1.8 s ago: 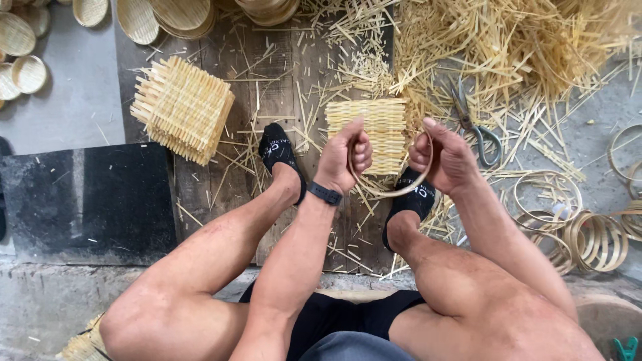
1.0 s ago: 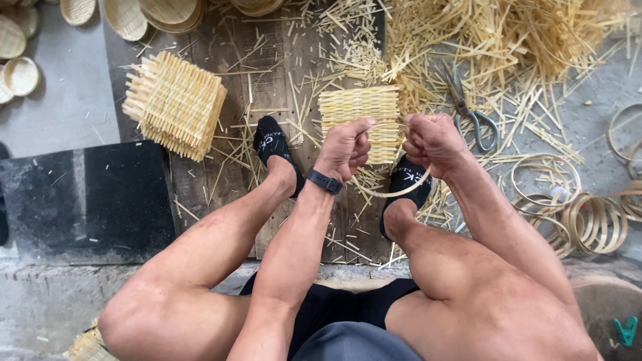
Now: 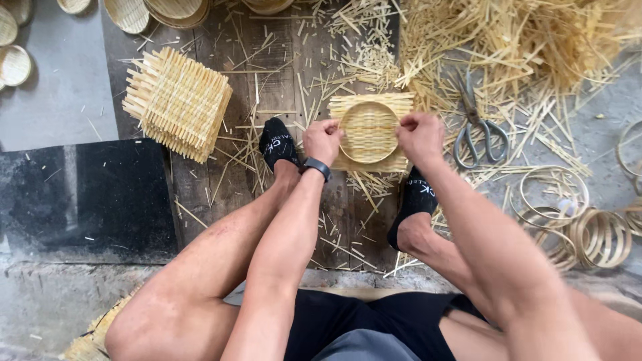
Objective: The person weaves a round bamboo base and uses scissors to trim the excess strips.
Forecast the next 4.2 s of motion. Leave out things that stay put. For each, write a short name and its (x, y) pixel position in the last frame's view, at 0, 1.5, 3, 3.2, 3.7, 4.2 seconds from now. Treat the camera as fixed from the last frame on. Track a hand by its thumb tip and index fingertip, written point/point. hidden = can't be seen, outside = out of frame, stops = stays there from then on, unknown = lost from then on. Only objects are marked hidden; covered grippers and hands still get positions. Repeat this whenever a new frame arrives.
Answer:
bamboo hoop: (369, 132) (374, 138) (381, 135) (381, 139) (376, 140) (368, 137)
woven bamboo mat: (370, 132) (370, 132) (383, 126) (383, 132) (378, 133) (369, 134)
left hand: (341, 131)/(338, 122) (345, 136)/(340, 133) (380, 105)/(382, 101) (379, 105)/(383, 105) (373, 108)/(364, 103) (342, 126)/(339, 127)
right hand: (399, 129)/(402, 125) (404, 136)/(410, 132) (393, 147)/(392, 163) (403, 120)/(409, 132) (398, 107)/(404, 117) (353, 104)/(371, 110)

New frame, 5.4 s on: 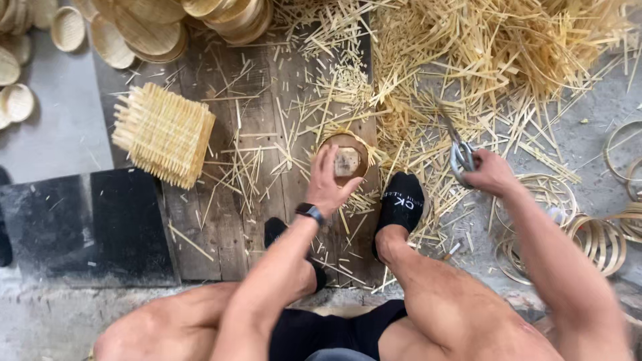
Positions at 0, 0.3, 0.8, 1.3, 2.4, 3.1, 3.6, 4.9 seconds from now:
bamboo hoop: (345, 158) (341, 156) (344, 145) (351, 144) (358, 150) (349, 151) stops
woven bamboo mat: (367, 152) (352, 136) (352, 122) (362, 121) (359, 126) hidden hidden hidden
large metal scissors: (457, 147) (444, 182) (433, 163) (406, 151) (405, 148) (406, 148) (402, 148) (410, 141)
round wooden mold with block handle: (345, 160) (341, 158) (346, 148) (352, 145) (358, 152) (350, 152) stops
left hand: (354, 181)/(333, 152) (363, 167)/(339, 147) (361, 163)/(359, 140) (368, 158)/(346, 131) (359, 164)/(351, 136) (361, 168)/(347, 139) (364, 168)/(339, 137) (339, 171)/(357, 146)
right hand: (469, 180)/(475, 168) (452, 189)/(456, 181) (424, 171)/(445, 173) (419, 162)/(432, 154) (412, 162)/(439, 152) (420, 158)/(434, 155) (418, 162)/(430, 156) (414, 157)/(435, 154)

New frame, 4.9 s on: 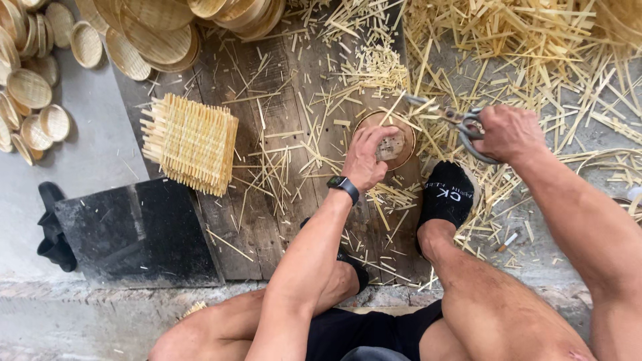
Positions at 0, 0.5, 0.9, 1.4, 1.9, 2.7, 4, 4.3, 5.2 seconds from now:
bamboo hoop: (385, 139) (387, 139) (387, 138) (388, 145) (390, 152) (387, 150) (379, 131) (396, 131) outside
woven bamboo mat: hidden hidden hidden hidden hidden hidden (371, 120) (397, 126) outside
large metal scissors: (457, 119) (459, 121) (451, 128) (498, 100) stops
round wooden mold with block handle: (386, 141) (387, 142) (387, 141) (387, 155) (387, 155) (387, 155) (385, 141) (403, 149) (417, 149)
left hand: (375, 161)/(394, 132) (393, 165)/(398, 139) (392, 163)/(401, 143) (377, 118)/(375, 117) (388, 123)/(384, 119) (361, 121)/(360, 119) (364, 156)/(361, 141) (388, 136)/(389, 124) (244, 59)/(277, 64)
right hand: (464, 137)/(490, 131) (477, 136)/(493, 135) (459, 142)/(486, 138) (451, 140)/(465, 124) (416, 140)/(417, 138) (409, 146)/(418, 143) (416, 144)/(419, 144) (391, 165)/(406, 157) (418, 158)/(427, 156)

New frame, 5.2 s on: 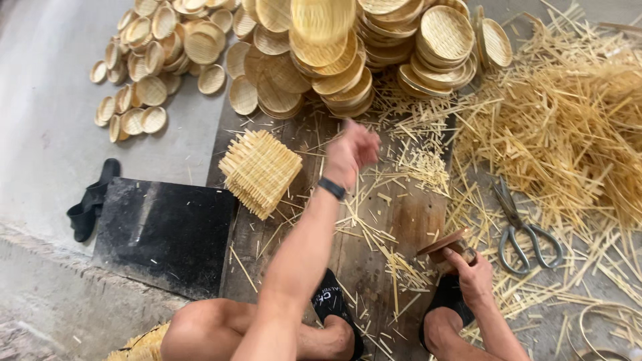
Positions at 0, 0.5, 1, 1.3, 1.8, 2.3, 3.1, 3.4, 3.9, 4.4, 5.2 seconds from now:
bamboo hoop: (323, 16) (326, 53) hidden hidden hidden hidden hidden hidden hidden hidden hidden
woven bamboo mat: (323, 16) (326, 53) hidden hidden hidden hidden hidden hidden hidden hidden hidden
round wooden mold with block handle: (445, 246) (423, 230) (429, 229) (429, 229) (429, 229) hidden hidden hidden hidden hidden hidden
woven bamboo mat: hidden (259, 177) (259, 169) (241, 150) (239, 137) (436, 222) (425, 221) (414, 225) (431, 239) stops
bamboo hoop: hidden hidden hidden hidden hidden hidden hidden hidden hidden (481, 307) (443, 246)
left hand: (350, 126)/(368, 138) (393, 220)/(384, 205) (276, 196)/(265, 180) (231, 162)/(233, 157) (239, 152)/(239, 147) (421, 258)/(438, 240) (398, 225)/(390, 217) (386, 224)/(371, 209) (426, 219)/(425, 209) (463, 237)/(479, 219) (384, 197)/(400, 229)
right hand: (447, 252)/(452, 255) (437, 239)/(432, 242) (450, 249)/(444, 251) (471, 252)/(468, 250) (494, 257)/(495, 259) (461, 235)/(460, 233) (449, 231)/(456, 228) (519, 252)/(536, 249) (562, 302)/(560, 301) (490, 270)/(502, 255) (460, 227)/(465, 220)

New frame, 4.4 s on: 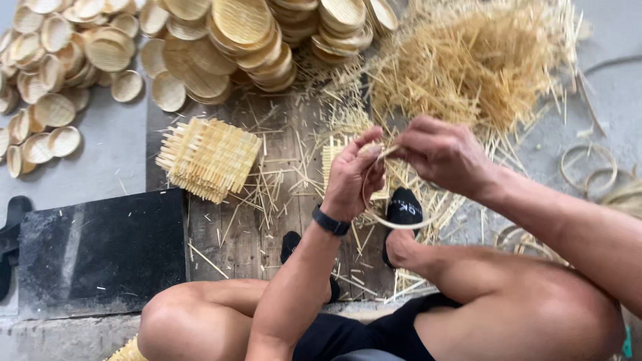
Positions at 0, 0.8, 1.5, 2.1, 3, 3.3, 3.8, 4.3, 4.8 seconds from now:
woven bamboo mat: (346, 165) (346, 165) (346, 165) (346, 165) (346, 165) (346, 165) (346, 165) (346, 165) (359, 165)
bamboo hoop: (399, 189) (362, 158) (366, 182) (355, 183) (358, 183) (358, 182) (359, 188) (359, 188) (365, 182)
left hand: (372, 144)/(378, 131) (308, 135)/(327, 157) (336, 148)/(330, 166) (331, 154)/(340, 164) (336, 187)/(331, 182) (335, 187)/(331, 182) (337, 190)/(333, 191) (335, 189)/(330, 189) (364, 162)/(364, 157)
right hand: (395, 157)/(398, 143) (368, 139)/(370, 135) (385, 142)/(406, 166) (376, 161)/(376, 169) (379, 179)/(383, 172) (379, 176)/(384, 172) (379, 181)/(383, 178) (380, 181)/(384, 177) (359, 204)/(360, 216)

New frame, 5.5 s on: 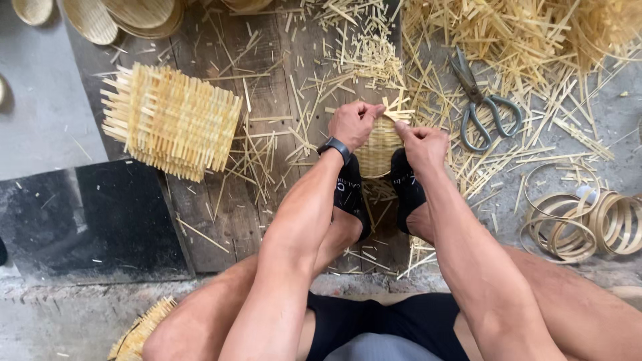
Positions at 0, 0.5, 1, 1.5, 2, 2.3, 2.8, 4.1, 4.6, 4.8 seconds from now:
large metal scissors: (480, 101) (480, 101) (480, 101) (480, 101) (480, 101) (480, 101) (472, 122) (440, 173) (437, 155) (427, 148)
round wooden mold with block handle: hidden hidden hidden hidden hidden hidden (373, 157) (372, 151) (386, 154) (389, 152)
woven bamboo mat: (377, 142) (377, 145) (367, 159) (363, 162) (361, 162) (362, 168) (402, 143) (388, 126) (402, 127) (396, 124)
bamboo hoop: (377, 144) (376, 145) (366, 152) (362, 154) (360, 155) (359, 157) (374, 158) (370, 150) (385, 153) (388, 151)
left hand: (381, 106)/(376, 113) (356, 103)/(355, 107) (349, 123)/(344, 126) (341, 126)/(340, 128) (341, 124)/(340, 129) (355, 131)/(349, 131) (353, 185)/(357, 182) (381, 169)/(368, 133) (391, 172)/(388, 134) (390, 173)/(399, 134)
right hand: (398, 122)/(403, 135) (402, 99)/(400, 110) (545, 80)/(554, 90) (398, 222)/(392, 197) (397, 235)/(397, 224) (456, 239)/(455, 235) (479, 163)/(490, 156) (426, 190)/(442, 198) (457, 163)/(467, 158) (446, 163)/(462, 149)

